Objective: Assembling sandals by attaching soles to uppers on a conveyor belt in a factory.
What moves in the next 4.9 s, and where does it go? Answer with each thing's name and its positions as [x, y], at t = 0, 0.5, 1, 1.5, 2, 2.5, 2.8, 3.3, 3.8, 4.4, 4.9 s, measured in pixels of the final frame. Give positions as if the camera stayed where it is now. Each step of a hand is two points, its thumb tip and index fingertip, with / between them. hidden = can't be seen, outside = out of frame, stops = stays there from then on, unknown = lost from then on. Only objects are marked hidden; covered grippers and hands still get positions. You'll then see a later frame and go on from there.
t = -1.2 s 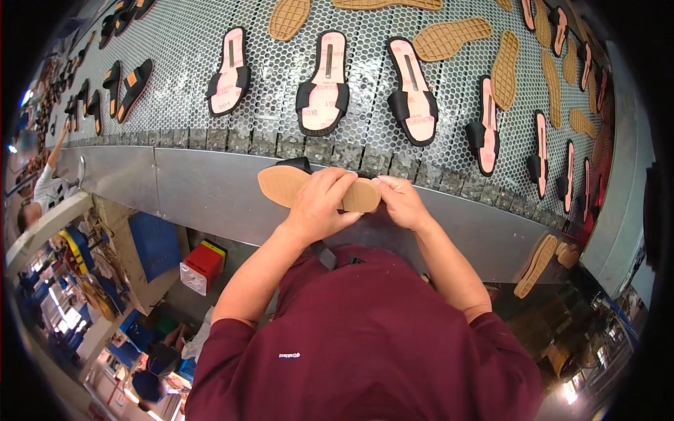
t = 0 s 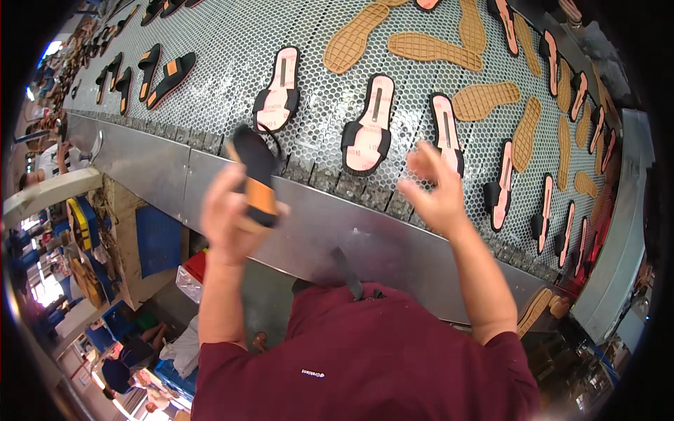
black sandal with orange patches and tan sole: [256, 177] [195, 52] stops
black sandal upper with pink underside: [278, 91] [275, 88] [224, 141] [391, 244] [419, 252] [421, 255] [421, 258] [423, 266] [429, 264] [434, 266] [286, 156]
tan rubber sole: [355, 37] [350, 32] [479, 124] [456, 274] [422, 256] [425, 260] [426, 263] [429, 271] [440, 271] [450, 275] hidden
left hand: [278, 203]/[239, 189] [273, 134]/[278, 134] [188, 160]/[191, 146] [373, 212]/[375, 208] [411, 232]/[403, 212] [413, 227]/[410, 218] [411, 230]/[409, 224] [434, 289]/[448, 262] [442, 283]/[455, 256] [445, 287]/[459, 260] [319, 208]/[279, 200]
right hand: [398, 187]/[413, 143] [340, 75]/[348, 46] [579, 109]/[558, 85] [450, 279]/[438, 259] [417, 256]/[413, 254] [417, 258]/[413, 257] [418, 265]/[415, 261] [440, 273]/[441, 259] [461, 255]/[448, 260] [462, 271]/[453, 268] [475, 191]/[494, 154]

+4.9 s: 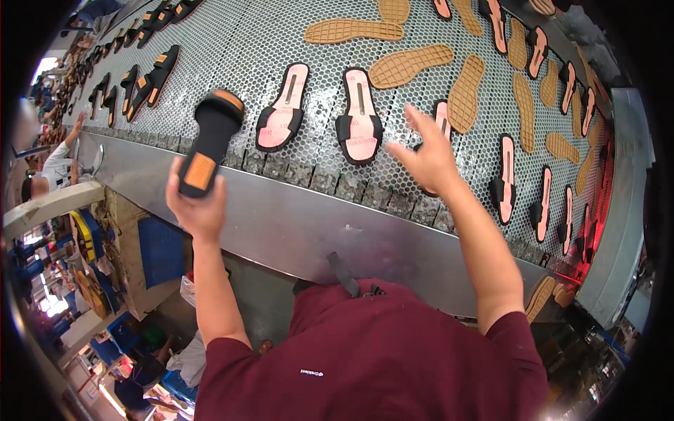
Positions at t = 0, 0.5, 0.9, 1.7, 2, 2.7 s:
black sandal upper with pink underside: [212, 143] [200, 80] stops
black sandal upper with pink underside: [283, 107] [284, 103] [235, 129] [407, 244] [412, 245] [414, 244]
tan rubber sole: [354, 31] [346, 29] [371, 11] [411, 248] stops
left hand: [227, 177]/[188, 168] [270, 145]/[274, 144] [195, 142]/[198, 133] [400, 226]/[395, 206] [407, 222]/[399, 209] [398, 220]/[397, 215]
right hand: [393, 149]/[409, 108] [378, 50]/[383, 28] [385, 34]/[388, 18] [409, 262]/[407, 253] [409, 260]/[406, 252] [421, 267]/[422, 259]

